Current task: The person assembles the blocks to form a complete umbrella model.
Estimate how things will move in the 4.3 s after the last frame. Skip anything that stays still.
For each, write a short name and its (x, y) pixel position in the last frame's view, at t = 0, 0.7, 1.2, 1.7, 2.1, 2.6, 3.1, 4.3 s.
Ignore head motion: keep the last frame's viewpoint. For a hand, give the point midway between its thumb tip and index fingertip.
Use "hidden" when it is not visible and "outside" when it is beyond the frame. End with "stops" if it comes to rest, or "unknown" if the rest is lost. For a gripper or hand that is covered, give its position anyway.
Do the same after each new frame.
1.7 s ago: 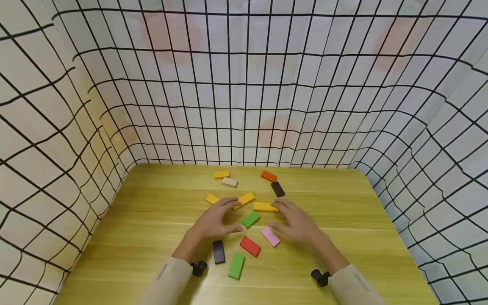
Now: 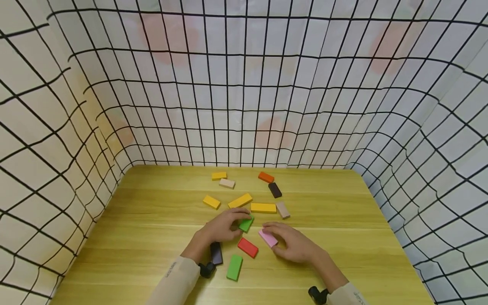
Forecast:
green block: (246, 224) (246, 218) (247, 218) (249, 217) (249, 215) stops
pink block: (268, 238) (268, 237) (264, 235) (259, 234) (253, 232) (250, 230) stops
left hand: (250, 223) (249, 217) (250, 217) (251, 217) (252, 215) (251, 213) (253, 217) (254, 218)
right hand: (271, 236) (268, 236) (264, 236) (259, 234) (253, 231) (251, 230) (253, 229) (252, 225)

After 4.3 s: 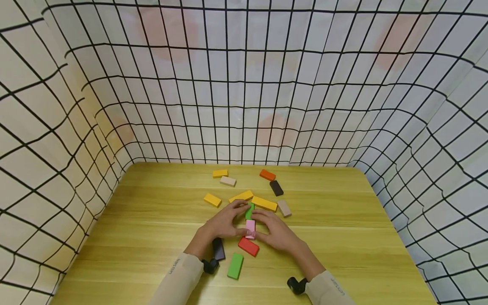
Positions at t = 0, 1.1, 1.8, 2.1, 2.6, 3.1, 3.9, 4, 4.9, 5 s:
left hand: (254, 217) (254, 218) (253, 220) (251, 228) (256, 242) (252, 246) (253, 253) (253, 253) stops

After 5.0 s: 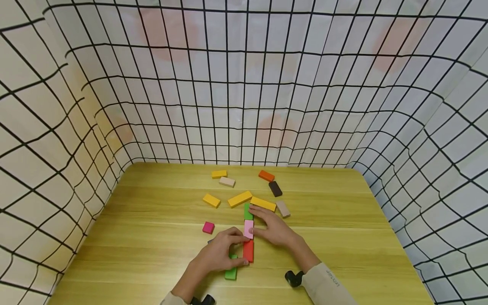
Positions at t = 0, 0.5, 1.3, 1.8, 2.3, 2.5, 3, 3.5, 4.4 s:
left hand: (253, 250) (253, 249) (253, 249) (253, 239) (253, 230) (254, 228) unknown
right hand: (252, 218) (253, 216) (252, 217) (252, 218) (253, 217) (253, 217) (253, 216) (260, 207) (265, 197)

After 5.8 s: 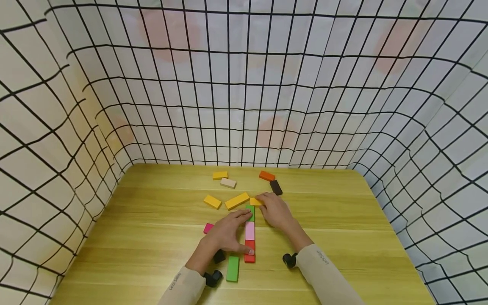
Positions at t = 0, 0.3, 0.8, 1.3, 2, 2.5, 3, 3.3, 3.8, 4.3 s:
right hand: (260, 201) (261, 201) (260, 202) (255, 217) (253, 223) (254, 223) unknown

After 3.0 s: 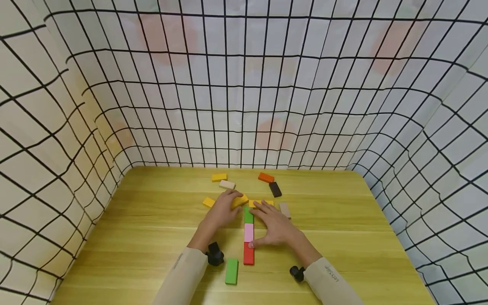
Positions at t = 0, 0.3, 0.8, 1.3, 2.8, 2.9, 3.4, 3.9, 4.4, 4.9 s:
left hand: (246, 201) (242, 203) (237, 204) (240, 204) (244, 203) (246, 204) (252, 221) (255, 227) unknown

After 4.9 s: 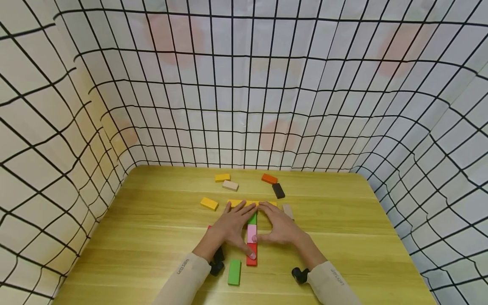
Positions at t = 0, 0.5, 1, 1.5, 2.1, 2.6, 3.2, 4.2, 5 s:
beige wooden block: (287, 211) (287, 211) (288, 213) (285, 209) (281, 201) (281, 201) hidden (281, 202) (279, 203)
right hand: (259, 219) (281, 210) (290, 213) (287, 207) (284, 199) (284, 200) unknown

